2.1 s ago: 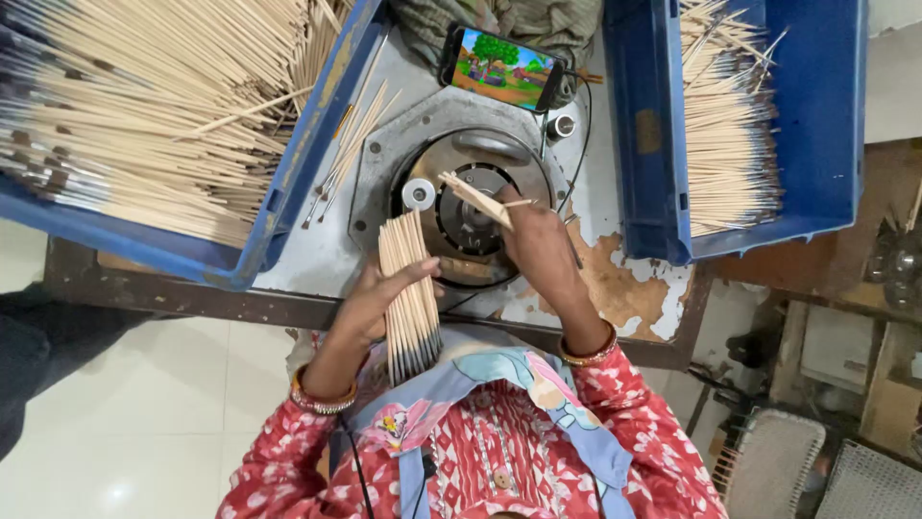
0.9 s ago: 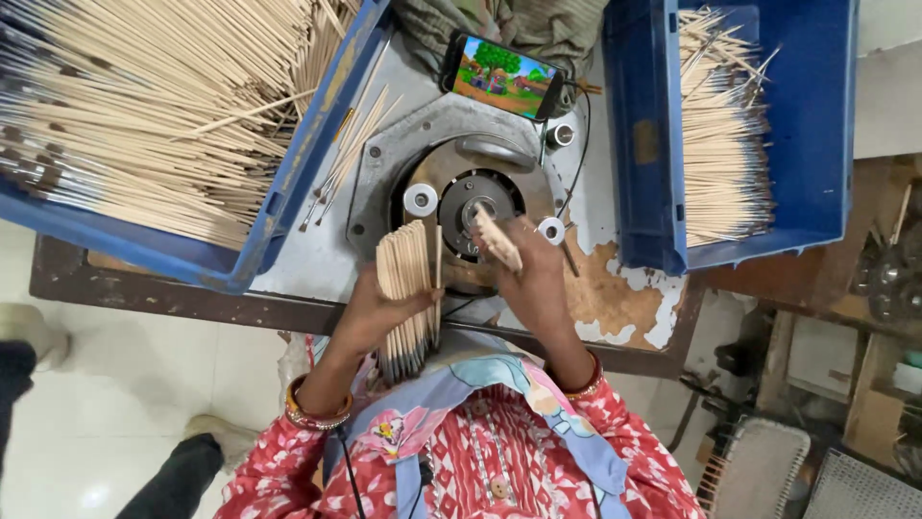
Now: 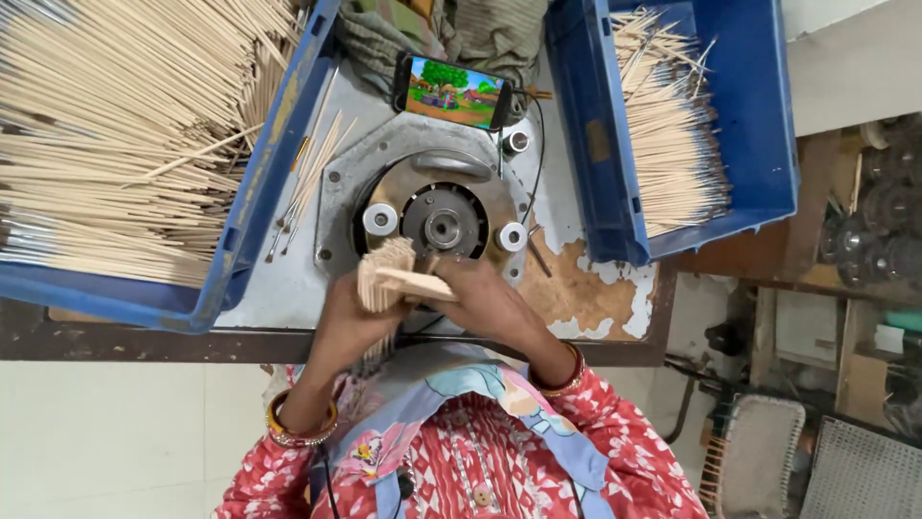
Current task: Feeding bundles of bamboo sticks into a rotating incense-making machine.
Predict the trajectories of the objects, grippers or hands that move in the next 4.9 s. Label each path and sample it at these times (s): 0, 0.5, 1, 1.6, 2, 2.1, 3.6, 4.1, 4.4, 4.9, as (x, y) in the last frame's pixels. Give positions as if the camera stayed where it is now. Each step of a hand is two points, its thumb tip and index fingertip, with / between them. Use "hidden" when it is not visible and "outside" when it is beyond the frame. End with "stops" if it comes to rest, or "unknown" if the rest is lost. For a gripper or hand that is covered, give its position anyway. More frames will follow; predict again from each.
large bundle of wooden brush sticks: (382, 296) (365, 316) (382, 288) (385, 294) (379, 309) (377, 310) (385, 306) (395, 291) (394, 314) (392, 288)
small bunch of wooden brush sticks: (425, 287) (442, 231) (511, 234) (436, 266) (447, 225) (442, 222) (452, 224) (429, 282) (456, 225) (432, 285)
left hand: (410, 306)/(405, 277) (388, 306)/(381, 286) (412, 285)/(400, 273) (418, 301)/(411, 273) (395, 289)/(391, 269) (390, 298)/(383, 277) (406, 287)/(403, 276) (422, 303)/(424, 266) (413, 294)/(414, 285) (417, 304)/(417, 268)
right hand: (431, 299)/(439, 281) (459, 242)/(456, 215) (489, 249)/(487, 231) (431, 282)/(440, 265) (470, 233)/(465, 209) (465, 232)/(461, 212) (473, 234)/(471, 206) (437, 298)/(435, 270) (481, 238)/(477, 216) (438, 300)/(438, 279)

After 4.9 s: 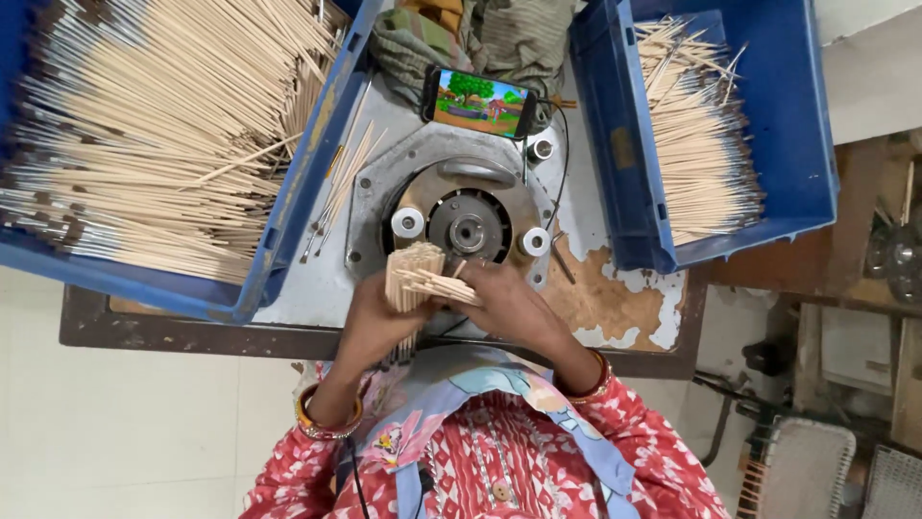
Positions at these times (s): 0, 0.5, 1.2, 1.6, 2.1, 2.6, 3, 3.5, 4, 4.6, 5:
large bundle of wooden brush sticks: (409, 291) (394, 314) (394, 303) (396, 306) (408, 307) (405, 309) (397, 305) (380, 303) (383, 295) (403, 301) (387, 298)
small bunch of wooden brush sticks: (447, 288) (461, 232) (467, 232) (487, 234) (513, 239) (492, 238) (478, 242) (500, 279) (677, 193) hidden hidden
left hand: (433, 307)/(433, 273) (409, 303)/(403, 288) (417, 290)/(409, 270) (419, 298)/(413, 285) (433, 306)/(426, 282) (435, 313)/(426, 290) (424, 311)/(412, 285) (388, 273)/(386, 261) (399, 281)/(393, 263) (425, 302)/(420, 283) (418, 310)/(413, 282)
right hand: (453, 304)/(453, 283) (480, 243)/(480, 221) (490, 246)/(485, 216) (494, 250)/(487, 233) (480, 252)/(486, 256) (462, 257)/(470, 257) (452, 258)/(451, 238) (496, 299)/(491, 284) (663, 192)/(678, 172) (453, 265)/(453, 248) (496, 253)/(486, 254)

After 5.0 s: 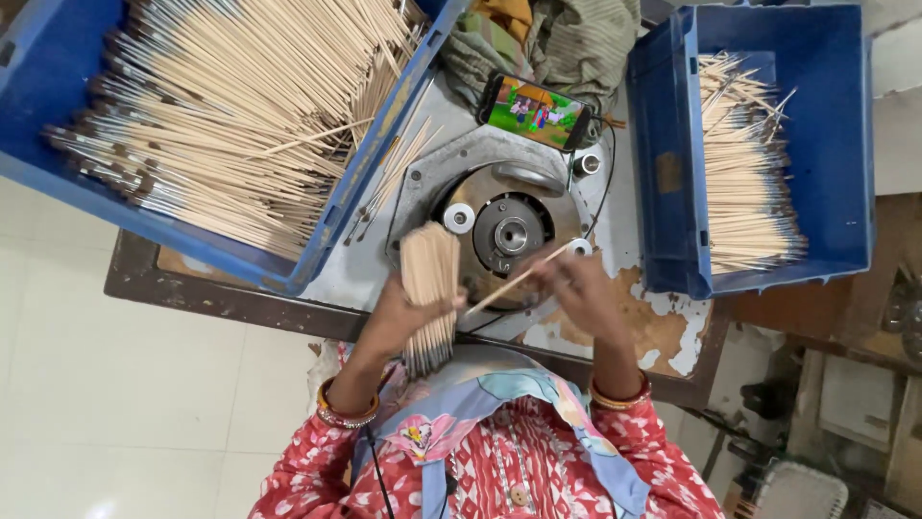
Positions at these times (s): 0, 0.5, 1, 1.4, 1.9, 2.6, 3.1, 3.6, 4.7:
large bundle of wooden brush sticks: (429, 296) (420, 298) (443, 301) (418, 310) (365, 309) (446, 302) (428, 311) (431, 289) (424, 315)
small bunch of wooden brush sticks: (519, 278) (541, 234) (474, 281) (510, 227) (429, 258) (472, 292) (512, 229) (569, 249) (506, 233)
left hand: (460, 311)/(456, 283) (443, 292)/(439, 279) (461, 315)/(457, 290) (435, 298)/(429, 283) (375, 324)/(369, 307) (469, 313)/(465, 287) (440, 297)/(437, 282) (462, 288)/(456, 277) (440, 303)/(437, 290)
right hand: (545, 264)/(533, 264) (526, 237)/(529, 234) (506, 285)/(513, 283) (525, 244)/(527, 227) (463, 295)/(461, 267) (502, 300)/(503, 278) (535, 250)/(528, 232) (560, 267)/(556, 253) (530, 252)/(527, 242)

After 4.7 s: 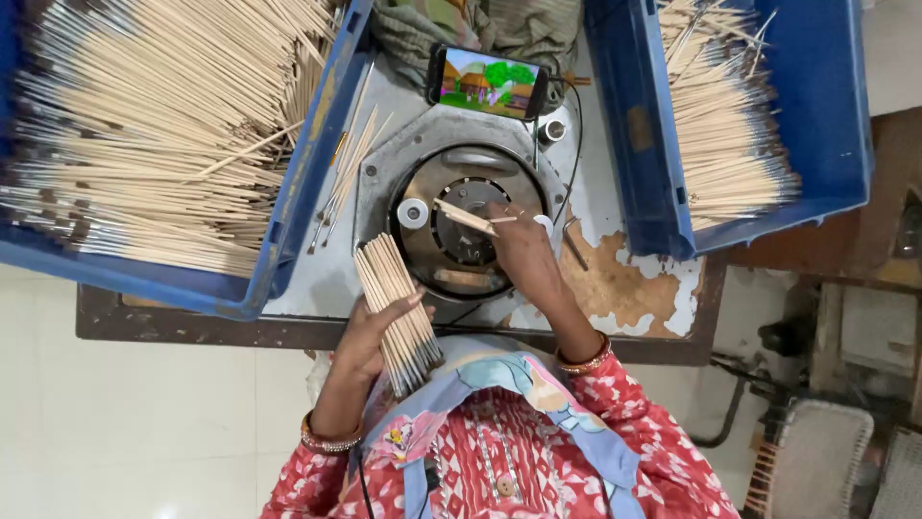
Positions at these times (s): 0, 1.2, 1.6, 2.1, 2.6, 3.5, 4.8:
large bundle of wooden brush sticks: (398, 313) (404, 298) (401, 308) (399, 291) (404, 295) (407, 298) (396, 313)
small bunch of wooden brush sticks: (470, 219) (500, 255) (474, 221) (478, 213) (436, 278) (461, 279) (469, 227)
left hand: (410, 299)/(409, 285) (433, 296)/(431, 278) (413, 295)/(413, 277) (423, 288)/(423, 274) (432, 303)/(425, 281) (436, 305)/(434, 283) (414, 298)/(410, 283)
right hand: (497, 236)/(492, 226) (508, 263)/(501, 248) (497, 235)/(490, 212) (516, 235)/(504, 210) (463, 292)/(460, 272) (485, 293)/(481, 270) (486, 239)/(478, 217)

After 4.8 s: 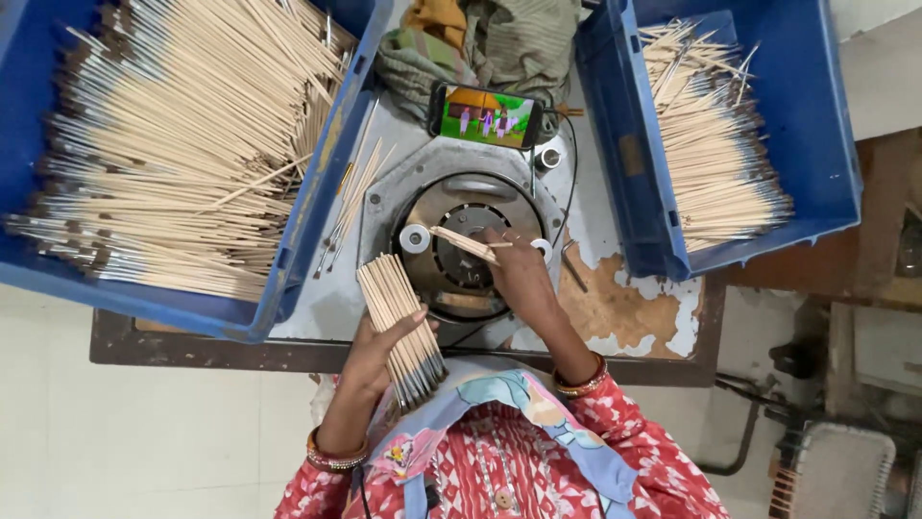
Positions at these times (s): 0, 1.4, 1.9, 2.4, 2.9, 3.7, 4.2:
large bundle of wooden brush sticks: (401, 330) (405, 322) (423, 312) (417, 309) (402, 317) (527, 309) (533, 310)
small bunch of wooden brush sticks: (470, 245) (471, 238) (512, 249) (496, 237) hidden hidden hidden
left hand: (418, 315)/(414, 300) (424, 314)/(417, 297) (446, 312)/(439, 294) (449, 317)/(441, 296) (424, 320)/(415, 300) (478, 399)/(480, 378) outside
right hand: (486, 257)/(478, 236) (501, 252)/(499, 236) (487, 272)/(499, 283) (480, 266)/(482, 263) unknown

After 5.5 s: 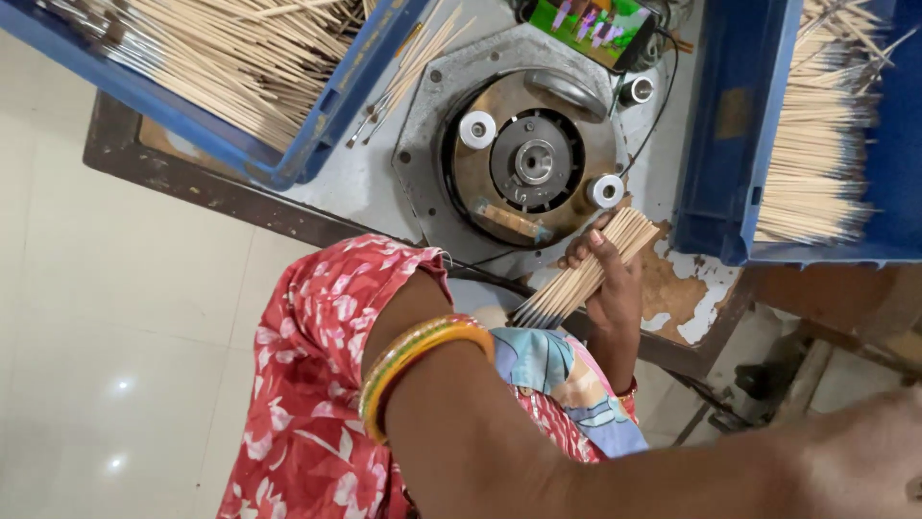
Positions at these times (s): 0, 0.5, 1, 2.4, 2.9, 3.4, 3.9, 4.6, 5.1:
large bundle of wooden brush sticks: (588, 268) (524, 257) (478, 263) (473, 252) (444, 242) (471, 243) (433, 242) (426, 247) (460, 233)
small bunch of wooden brush sticks: hidden hidden hidden (551, 246) (583, 186) (498, 235) (539, 161) (532, 164) (519, 228)
right hand: (594, 237)/(597, 226) (526, 228)/(524, 211) (481, 478)/(412, 421) (569, 239)/(560, 239) (557, 189)/(556, 184) (535, 229)/(534, 225) (551, 181)/(549, 174) (558, 189)/(559, 168) (529, 246)/(533, 231)

